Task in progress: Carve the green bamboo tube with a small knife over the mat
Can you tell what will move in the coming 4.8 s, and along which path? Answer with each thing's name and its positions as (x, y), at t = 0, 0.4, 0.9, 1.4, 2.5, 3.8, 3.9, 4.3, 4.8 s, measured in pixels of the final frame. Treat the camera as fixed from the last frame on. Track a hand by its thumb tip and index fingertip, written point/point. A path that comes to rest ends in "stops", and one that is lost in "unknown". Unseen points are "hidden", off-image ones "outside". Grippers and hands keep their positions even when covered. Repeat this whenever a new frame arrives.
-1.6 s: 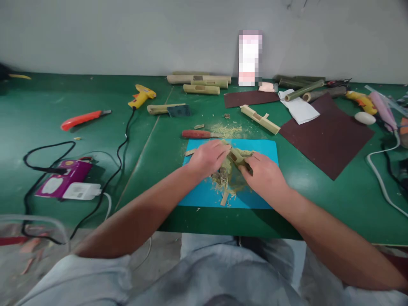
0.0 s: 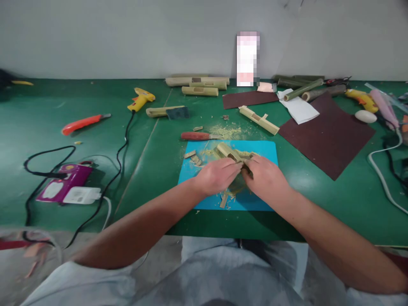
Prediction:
small dark carving blade: (238, 164) (235, 160) (235, 161) (232, 154) (225, 166) (229, 160) (228, 160) (230, 161) (226, 162)
left hand: (236, 167)/(241, 164) (236, 164)/(240, 161) (234, 159)/(238, 154) (234, 162)/(237, 158) (232, 166)/(238, 163) (234, 160)/(238, 157) (233, 161)/(237, 159) (235, 162)/(238, 163) (232, 162)/(233, 166)

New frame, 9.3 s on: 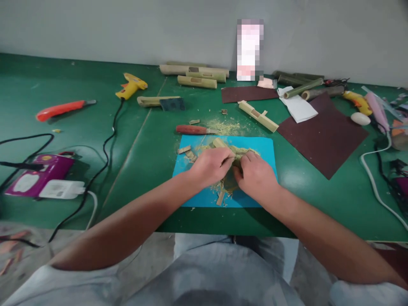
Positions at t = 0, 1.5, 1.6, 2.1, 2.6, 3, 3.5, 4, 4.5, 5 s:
small dark carving blade: (226, 161) (229, 159) (225, 159) (231, 157) (226, 158) (229, 155) (231, 156) (227, 158) (228, 159) (232, 153)

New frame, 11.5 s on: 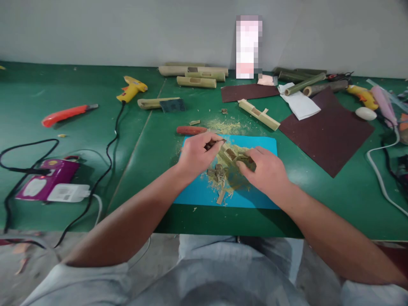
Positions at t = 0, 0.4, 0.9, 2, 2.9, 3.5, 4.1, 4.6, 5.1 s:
green bamboo tube with a cut slot: (237, 157) (236, 158) (230, 155) (239, 144) (223, 125) (232, 133) (231, 158) stops
small dark carving blade: (212, 144) (210, 147) (198, 149) (195, 148) (194, 148) (196, 149) (217, 148) (222, 156) (222, 155)
left hand: (221, 142)/(223, 143) (216, 144)/(221, 144) (204, 143)/(210, 141) (204, 141)/(208, 140) (204, 141)/(208, 140) (206, 142)/(210, 141) (222, 148)/(223, 152) (226, 154)/(227, 159) (226, 155)/(227, 160)
right hand: (240, 161)/(244, 159) (253, 149)/(242, 140) (226, 144)/(213, 148) (252, 133)/(239, 137) (235, 120)/(230, 124) (247, 134)/(243, 132) (231, 165)/(235, 165) stops

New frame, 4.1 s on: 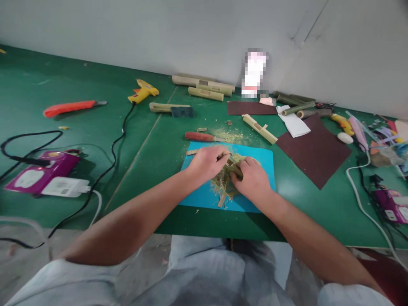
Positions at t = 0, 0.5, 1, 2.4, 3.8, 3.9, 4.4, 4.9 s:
small dark carving blade: (222, 156) (226, 162) (225, 162) (226, 161) (229, 162) (225, 164) (228, 163) (229, 159)
left hand: (227, 155)/(227, 159) (229, 161)/(230, 166) stops

